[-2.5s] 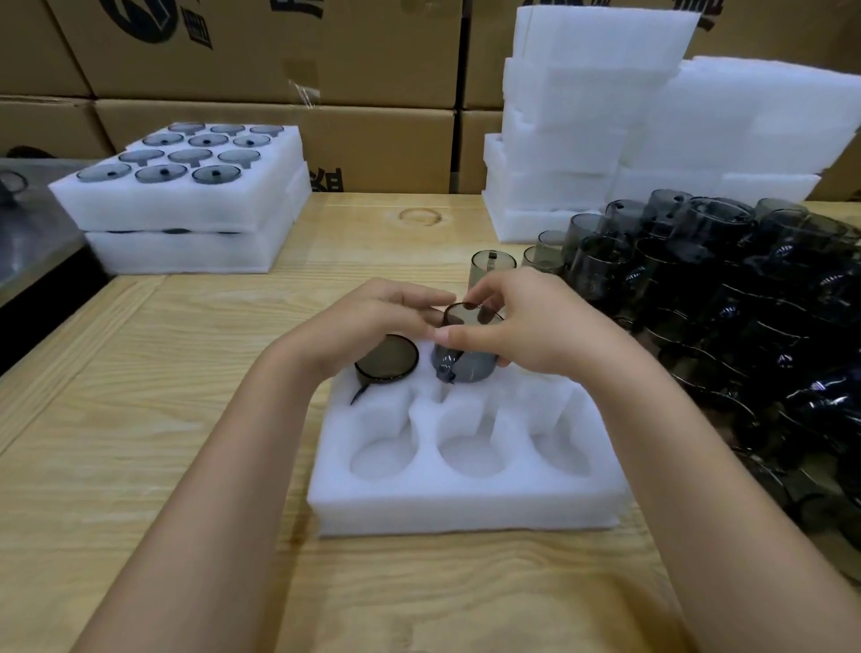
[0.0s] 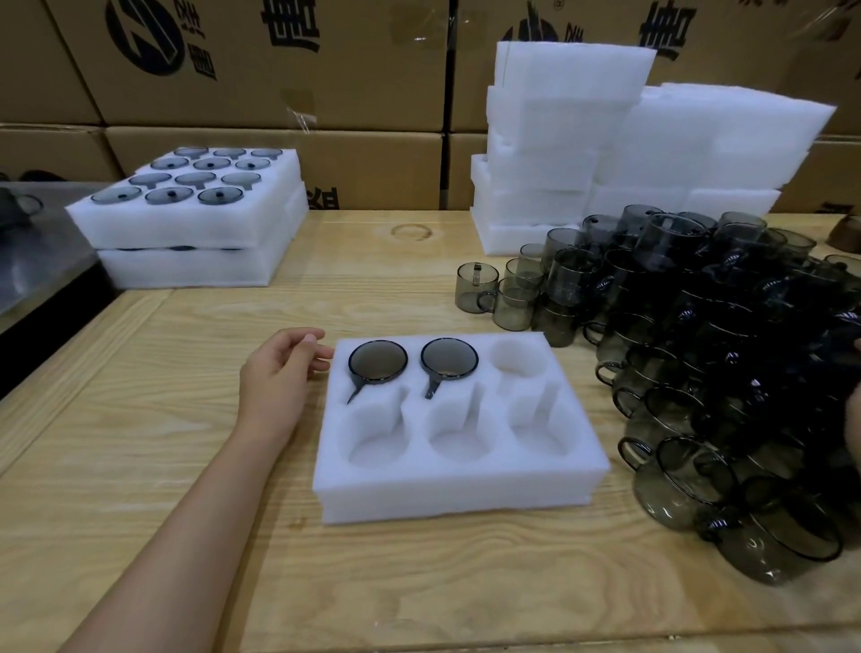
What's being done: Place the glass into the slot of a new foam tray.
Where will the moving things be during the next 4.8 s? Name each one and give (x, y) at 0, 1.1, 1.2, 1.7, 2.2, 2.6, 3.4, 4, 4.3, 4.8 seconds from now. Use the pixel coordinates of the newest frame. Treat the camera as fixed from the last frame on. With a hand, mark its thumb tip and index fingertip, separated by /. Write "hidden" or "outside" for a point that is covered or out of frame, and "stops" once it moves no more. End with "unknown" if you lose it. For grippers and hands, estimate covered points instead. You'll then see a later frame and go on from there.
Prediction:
smoky glass mug: hidden (695, 294) (617, 287) (488, 285) (522, 329) (521, 346) (513, 350) stops
smoky glass mug: hidden hidden hidden hidden hidden hidden hidden (569, 278) (569, 275) (535, 280)

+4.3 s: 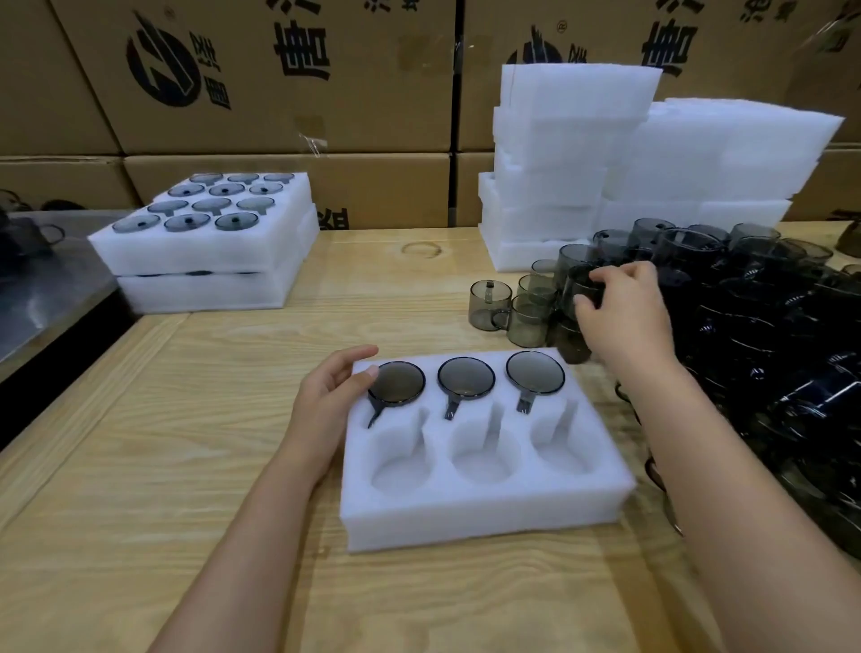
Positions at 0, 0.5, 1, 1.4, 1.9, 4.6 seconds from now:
smoky glass mug: (585, 292) (552, 298) (404, 352) (396, 364) (396, 365) hidden
left hand: (374, 370)/(380, 350) (375, 370)/(376, 348) (413, 386)/(397, 330) (385, 393)/(395, 340) (384, 386)/(395, 341) (446, 435)/(480, 395)
right hand: (586, 292)/(597, 275) (548, 296)/(547, 296) (396, 357)/(406, 357) (400, 380)/(367, 308) (386, 361)/(379, 308) (373, 480)/(368, 421)

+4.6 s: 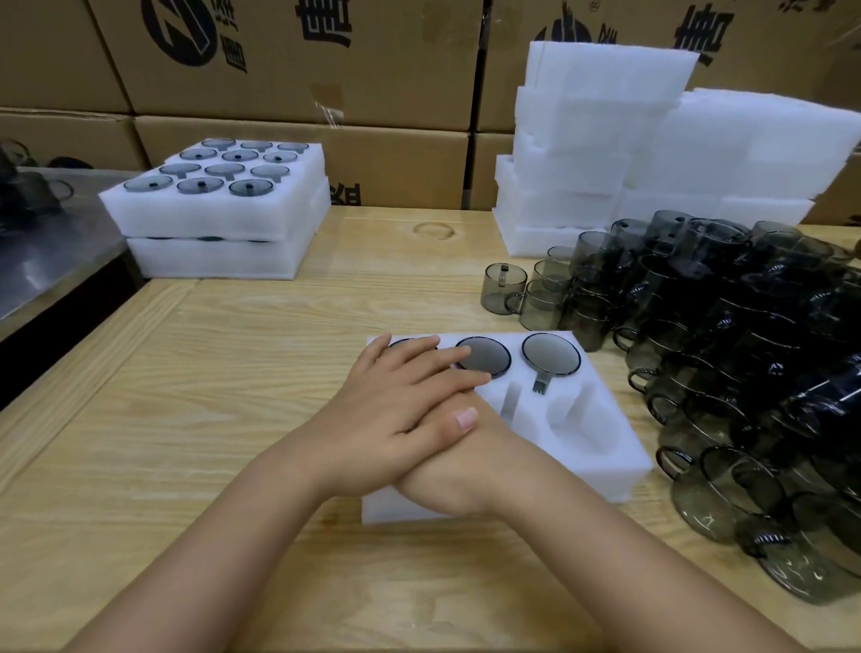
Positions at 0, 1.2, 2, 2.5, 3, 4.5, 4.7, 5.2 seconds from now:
smoky glass mug: (588, 318) (583, 311) (516, 313) (530, 354) (525, 397) hidden hidden hidden
left hand: (466, 410)/(497, 375) (415, 401)/(420, 352) (460, 357)/(446, 271) (523, 402)/(529, 339) (503, 453)/(502, 383) (577, 405)/(585, 379) (565, 405)/(578, 372) (493, 373)/(478, 366)
right hand: (385, 453)/(380, 395) (597, 322)/(591, 326) (539, 335)/(527, 326) (518, 357)/(535, 282) (517, 424)/(497, 348) (478, 416)/(448, 357) (463, 427)/(439, 356) (448, 406)/(436, 336)

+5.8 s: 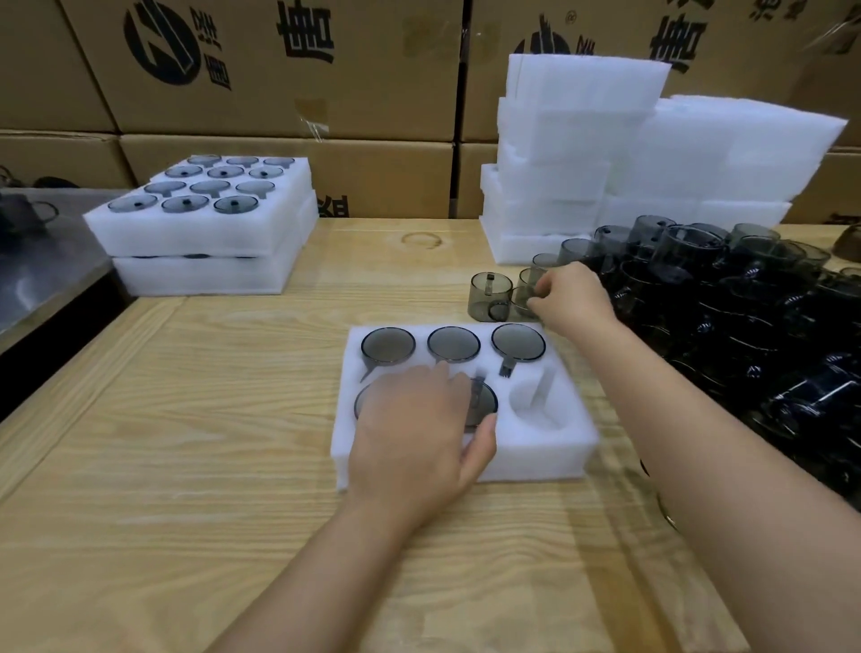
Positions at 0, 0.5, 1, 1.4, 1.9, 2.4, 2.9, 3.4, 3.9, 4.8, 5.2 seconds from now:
white six-slot foam tray: (463, 401) (463, 401) (463, 401) (463, 401) (463, 401) (463, 401) (463, 401) (463, 401) (463, 401) (328, 358) (189, 329)
smoky glass mug: (387, 346) (387, 346) (387, 346) (387, 346) (387, 346) (387, 346) (387, 346) (387, 346) (387, 346) (283, 309) (156, 287)
smoky glass mug: (453, 343) (453, 343) (453, 343) (453, 343) (453, 343) (453, 343) (453, 343) (453, 343) (453, 343) (343, 309) (214, 286)
smoky glass mug: (518, 342) (518, 342) (518, 342) (518, 342) (518, 342) (518, 342) (518, 342) (518, 342) (518, 342) (403, 308) (271, 286)
smoky glass mug: (366, 403) (366, 403) (366, 403) (366, 403) (366, 403) (366, 403) (366, 403) (366, 403) (366, 403) (261, 356) (116, 326)
smoky glass mug: (478, 404) (478, 404) (478, 404) (478, 404) (478, 404) (478, 404) (478, 404) (478, 404) (478, 404) (326, 355) (185, 325)
smoky glass mug: (534, 287) (529, 289) (519, 375) (507, 357) (531, 350) (545, 388) (547, 391) hidden hidden (410, 354) (262, 324)
left hand: (478, 405)/(447, 384) (476, 401)/(448, 381) (475, 327)/(469, 294) (537, 357)/(527, 298) (517, 313)/(520, 293) (568, 393)/(536, 361) (582, 432)/(529, 391) (610, 365)/(588, 307) (612, 385)/(588, 345) (435, 382)/(414, 354) (299, 348)/(281, 311)
right hand: (538, 298)/(534, 298) (516, 299)/(525, 310) (534, 367)/(538, 382) (537, 354)/(527, 330) (575, 333)/(553, 307) (568, 361)/(561, 311) (558, 356)/(536, 336) (506, 387)/(492, 332) (496, 415)/(493, 343) (537, 363)/(516, 339) (506, 374)/(491, 364)

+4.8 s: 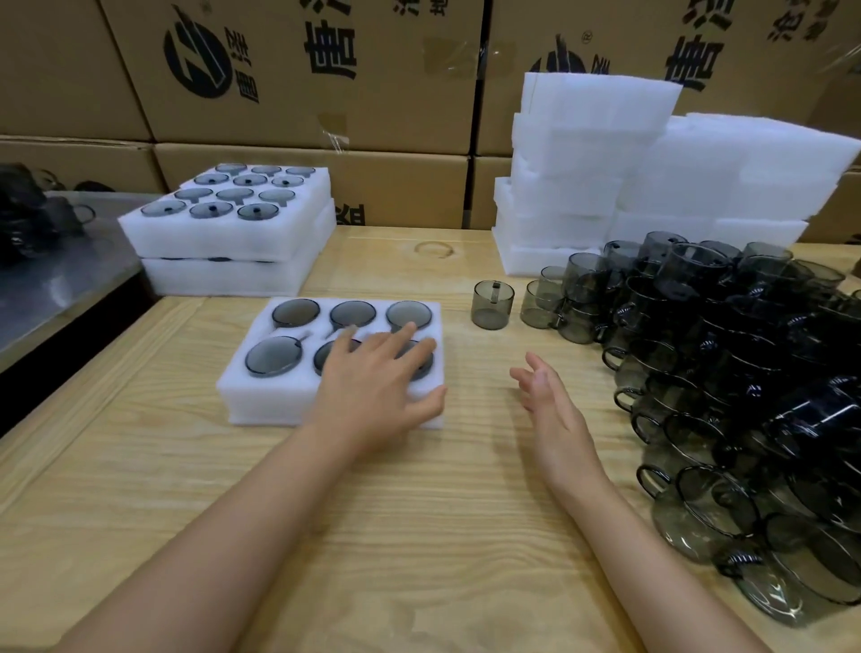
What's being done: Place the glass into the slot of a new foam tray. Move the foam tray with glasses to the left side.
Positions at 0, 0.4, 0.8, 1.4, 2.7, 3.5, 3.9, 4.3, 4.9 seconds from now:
white six-slot foam tray: (336, 359) (209, 328) (173, 314) (177, 307) stops
smoky glass mug: (296, 312) (181, 287) (146, 277) (151, 271) stops
smoky glass mug: (352, 314) (234, 288) (199, 278) (203, 272) stops
smoky glass mug: (409, 315) (287, 291) (250, 278) stops
smoky glass mug: (274, 355) (143, 323) (108, 308) (113, 302) stops
smoky glass mug: (334, 357) (206, 324) (166, 308) (172, 304) stops
smoky glass mug: (414, 359) (277, 325) (235, 311) (231, 306) stops
white six-slot foam tray: (599, 102) (599, 102) (599, 102) (599, 102) (588, 92) (448, 220) (457, 378) (467, 420) (473, 462)
left hand: (438, 387)/(420, 360) (310, 350)/(295, 314) (265, 335)/(256, 300) (277, 326)/(157, 284) (446, 371)/(424, 338) (421, 355)/(414, 345) (344, 325)/(353, 323) (382, 377)/(375, 338) (383, 400)/(381, 359)
right hand: (536, 372)/(519, 349) (507, 382)/(494, 373) (499, 392)/(489, 378) (496, 394)/(489, 380) (544, 130)/(570, 60) (525, 293)/(541, 299) (554, 400)/(553, 422) (560, 425)/(573, 469) (728, 462)/(723, 428)

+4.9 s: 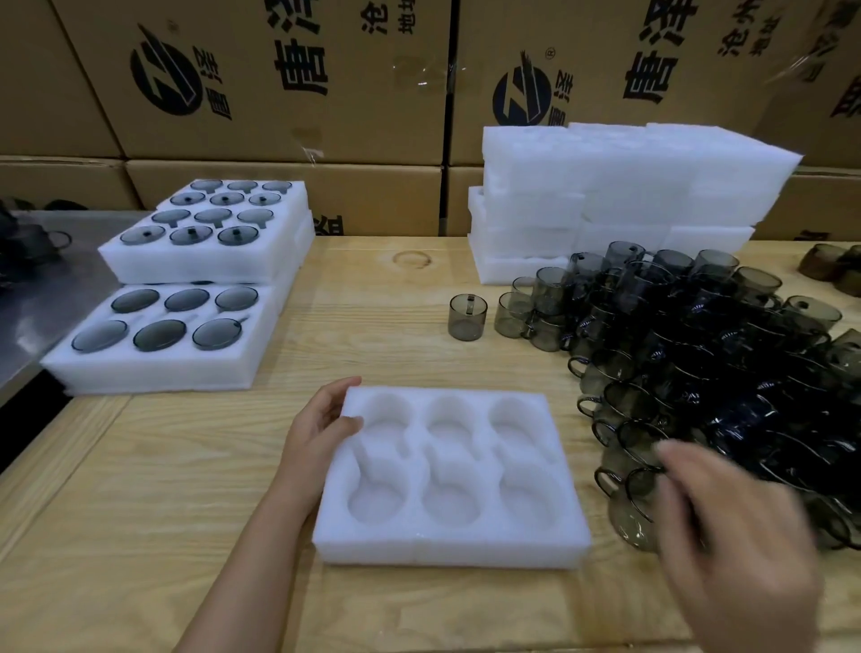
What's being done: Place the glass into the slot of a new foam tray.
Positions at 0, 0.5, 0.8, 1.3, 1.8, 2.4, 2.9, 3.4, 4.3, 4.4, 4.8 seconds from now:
smoky glass mug: hidden (776, 474) (769, 474) (565, 399) (524, 385) (534, 415) hidden hidden (525, 421) stops
smoky glass mug: hidden hidden hidden hidden (743, 422) (743, 422) (743, 422) (743, 422) (742, 419) (731, 403) (584, 370)
left hand: (367, 420)/(363, 382) (365, 419)/(368, 389) (365, 419)/(368, 388) (423, 366)/(440, 338) (506, 369)/(524, 341) (509, 400)/(524, 373) (579, 408)/(576, 382) (556, 399)/(541, 365) (410, 378)/(391, 385) (409, 377)/(391, 387) (442, 377)/(423, 345)
right hand: (660, 472)/(657, 442) (741, 482)/(768, 481) (730, 463)/(745, 470) (567, 425)/(567, 424) (548, 395)/(541, 352) (522, 413)/(513, 363) (496, 424)/(481, 366) (497, 428)/(489, 367) (738, 385)/(740, 397) (741, 374)/(742, 387) (591, 352)/(593, 368)

